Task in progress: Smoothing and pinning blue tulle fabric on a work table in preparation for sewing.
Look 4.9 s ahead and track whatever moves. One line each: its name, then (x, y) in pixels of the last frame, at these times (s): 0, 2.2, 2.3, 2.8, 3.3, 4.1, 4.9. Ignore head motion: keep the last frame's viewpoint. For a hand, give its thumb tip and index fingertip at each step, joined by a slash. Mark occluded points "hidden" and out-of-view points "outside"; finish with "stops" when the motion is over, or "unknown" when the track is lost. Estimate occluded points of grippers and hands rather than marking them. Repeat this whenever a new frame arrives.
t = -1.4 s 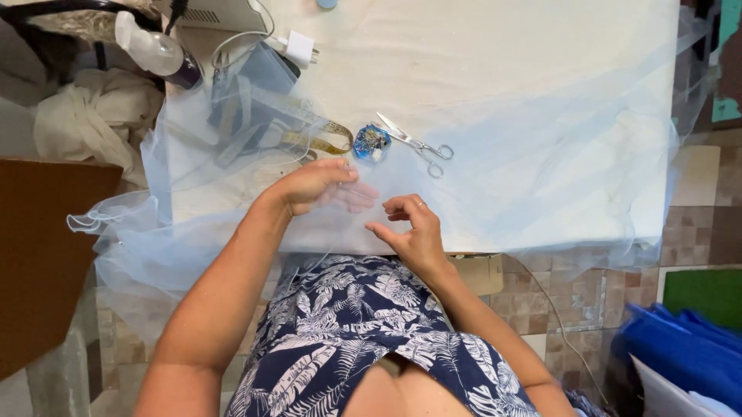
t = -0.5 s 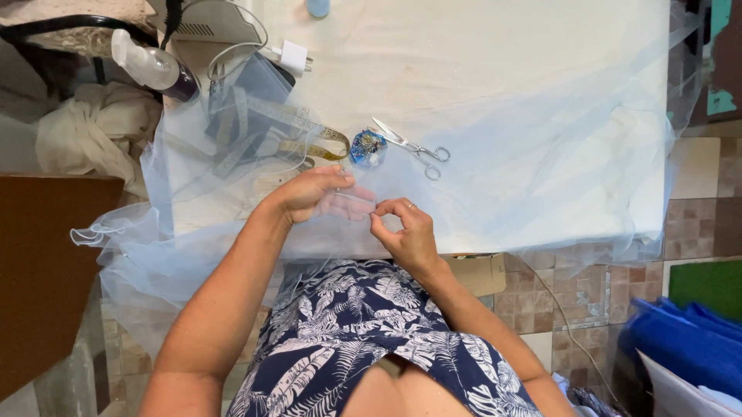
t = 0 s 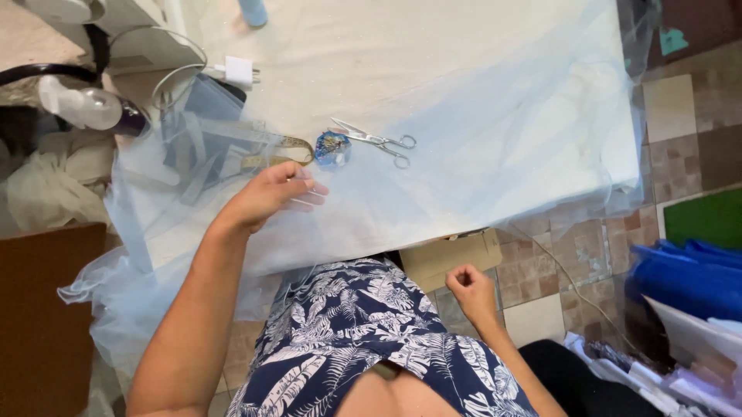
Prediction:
light blue tulle fabric: (365, 197) (386, 179) (375, 200) (324, 225) (295, 253) (326, 234) (329, 225)
left hand: (313, 183)/(309, 184) (208, 175)/(194, 149) (183, 215)/(179, 205) (156, 262)/(167, 246) (169, 283)/(180, 278) (144, 245)/(147, 235) (158, 263)/(150, 289)
right hand: (444, 281)/(447, 282) (625, 143)/(622, 135) (577, 164)/(566, 167) (397, 149)/(388, 144) (261, 243)/(232, 244) (343, 267)/(352, 224) (396, 161)/(394, 141)

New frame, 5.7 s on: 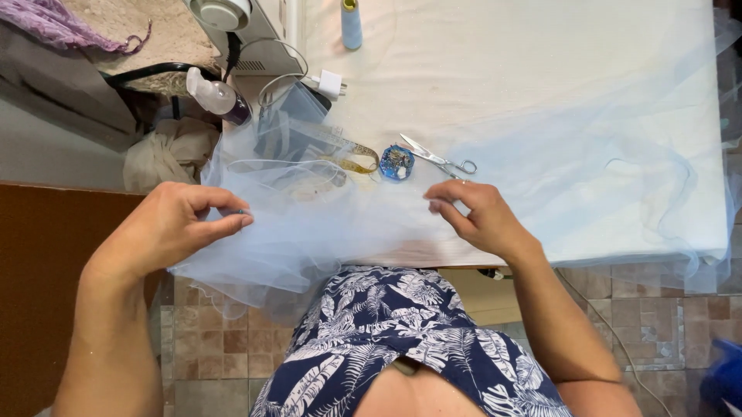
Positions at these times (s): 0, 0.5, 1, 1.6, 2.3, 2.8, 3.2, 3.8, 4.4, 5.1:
light blue tulle fabric: (388, 214) (386, 215) (386, 214) (379, 217) (380, 217) (385, 213) (384, 213) (373, 197) (372, 179) (367, 178)
left hand: (245, 222)/(247, 227) (240, 230)/(244, 231) (233, 230)/(236, 228) (228, 232)/(233, 228) (224, 232)/(231, 229) (225, 236)/(231, 232) (226, 239)/(231, 236) (250, 173)/(252, 163) (255, 135)/(254, 130) (230, 132)/(227, 131)
right hand: (436, 204)/(429, 200) (426, 243)/(418, 231) (398, 209)/(398, 213) (384, 217)/(387, 196) (396, 201)/(389, 196) (406, 199)/(400, 171) (408, 193)/(399, 179) (442, 150)/(427, 154) (375, 208)/(378, 193) (378, 208)/(383, 205)

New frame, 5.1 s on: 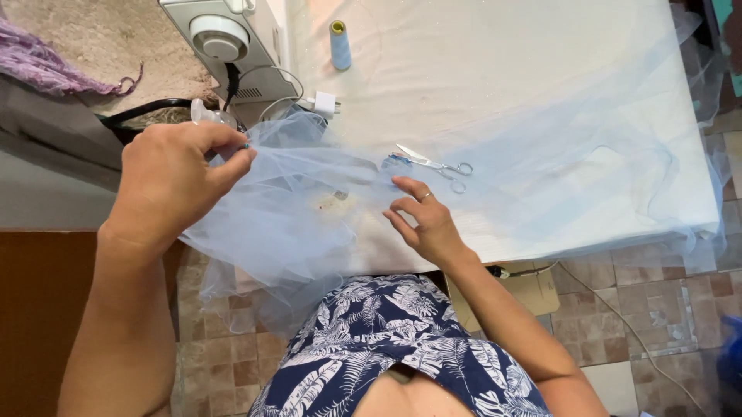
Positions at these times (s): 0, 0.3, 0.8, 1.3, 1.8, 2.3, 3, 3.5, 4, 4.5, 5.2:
light blue tulle fabric: (377, 185) (396, 214) (417, 219) (417, 219) (422, 222) (429, 235) (409, 226) (418, 224) (439, 222) (436, 218) (426, 222)
left hand: (246, 153)/(242, 153) (261, 201)/(263, 200) (287, 229)/(287, 228) (286, 233)/(287, 226) (331, 254)/(322, 263) (342, 282)/(341, 273) (227, 259)/(239, 260) (376, 205)/(364, 174) (436, 214)/(432, 209) (423, 230)/(424, 231) (416, 231)/(417, 238)
right hand: (388, 214)/(393, 211) (451, 237)/(454, 236) (478, 223)/(489, 223) (486, 205)/(496, 195) (476, 254)/(475, 255) (525, 252)/(520, 252) (437, 202)/(428, 206) (441, 211)/(434, 208) (445, 213)/(440, 208) (435, 193)/(430, 189) (399, 180)/(391, 173)

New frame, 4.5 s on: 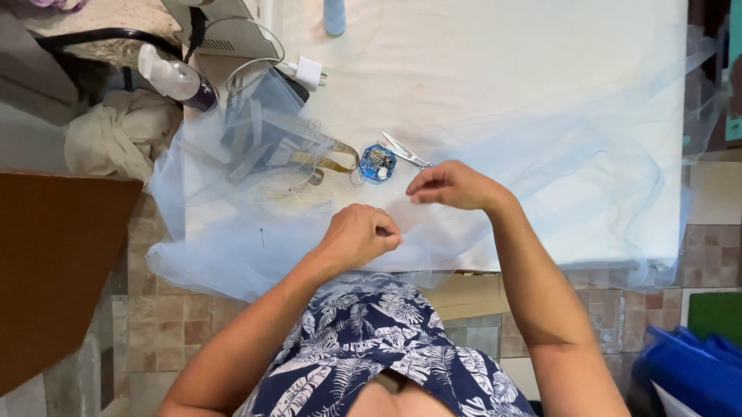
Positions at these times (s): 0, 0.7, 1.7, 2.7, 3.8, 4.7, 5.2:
light blue tulle fabric: (412, 229) (401, 231) (400, 231) (399, 236) (400, 239) (400, 248) (402, 247)
small sewing pin: hidden hidden (372, 160) (389, 219) (394, 223) (386, 226) (394, 226)
left hand: (396, 240)/(397, 240) (389, 239)/(388, 246) (385, 237)/(384, 244) (383, 229)/(386, 230) (388, 232)/(390, 229) (392, 248)/(393, 241) (398, 246)/(398, 240)
right hand: (415, 200)/(410, 195) (379, 172)/(372, 163) (381, 163)/(374, 160) (395, 215)/(393, 207) (395, 214)/(390, 209) (391, 226)/(385, 228) (398, 224)/(393, 220)

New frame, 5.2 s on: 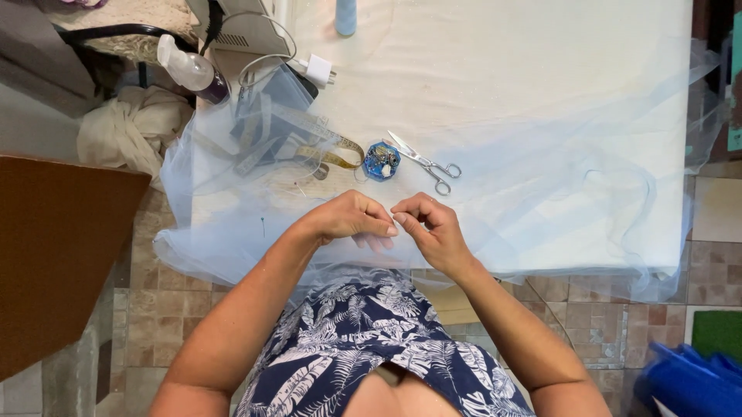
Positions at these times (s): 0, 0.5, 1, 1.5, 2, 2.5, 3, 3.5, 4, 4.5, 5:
light blue tulle fabric: (400, 237) (400, 237) (400, 236) (413, 231) (420, 227) (432, 233) (444, 222) (430, 221) (405, 224) (406, 222) (405, 230)
left hand: (396, 236)/(396, 231) (393, 238)/(392, 234) (390, 246)/(392, 236) (386, 238)/(391, 229) (392, 215)/(394, 205) (385, 217)/(388, 209) (372, 205)/(370, 201) (322, 233)/(327, 227) (323, 208)/(325, 206) (329, 211)/(330, 204) (316, 211)/(318, 204)
right hand: (396, 214)/(392, 210) (396, 219)/(391, 215) (394, 214)/(389, 215) (453, 200)/(467, 171) (423, 255)/(430, 255) (477, 270)/(475, 255) (540, 269)/(534, 260) (491, 224)/(487, 215) (380, 239)/(384, 204) (417, 245)/(411, 233) (394, 291)/(390, 286)

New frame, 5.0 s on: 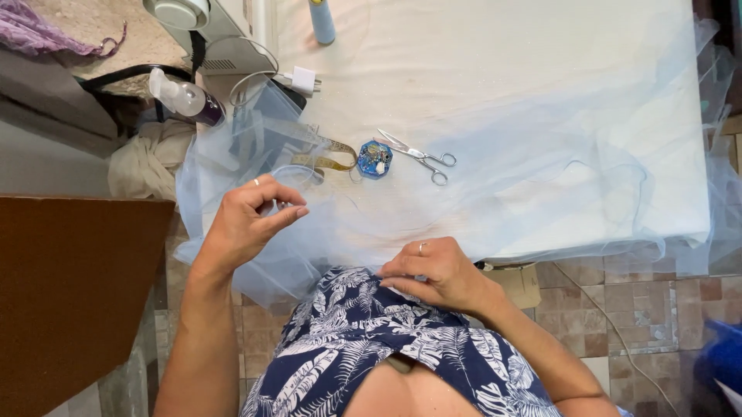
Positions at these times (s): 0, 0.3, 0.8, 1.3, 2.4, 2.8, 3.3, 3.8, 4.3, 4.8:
left hand: (302, 211)/(303, 205) (298, 208)/(299, 202) (292, 204)/(291, 200) (290, 201)/(288, 196) (287, 204)/(285, 199) (287, 207)/(285, 201) (286, 207)/(284, 202) (286, 209)/(284, 202) (285, 210)/(284, 204) (283, 213)/(283, 208)
right hand: (382, 280)/(377, 276) (390, 267)/(386, 263) (427, 199)/(424, 197) (476, 188)/(462, 186) (493, 170)/(503, 165) (388, 229)/(388, 222) (412, 200)/(413, 184) (415, 201)/(410, 186) (416, 189)/(416, 185) (403, 204)/(411, 202)

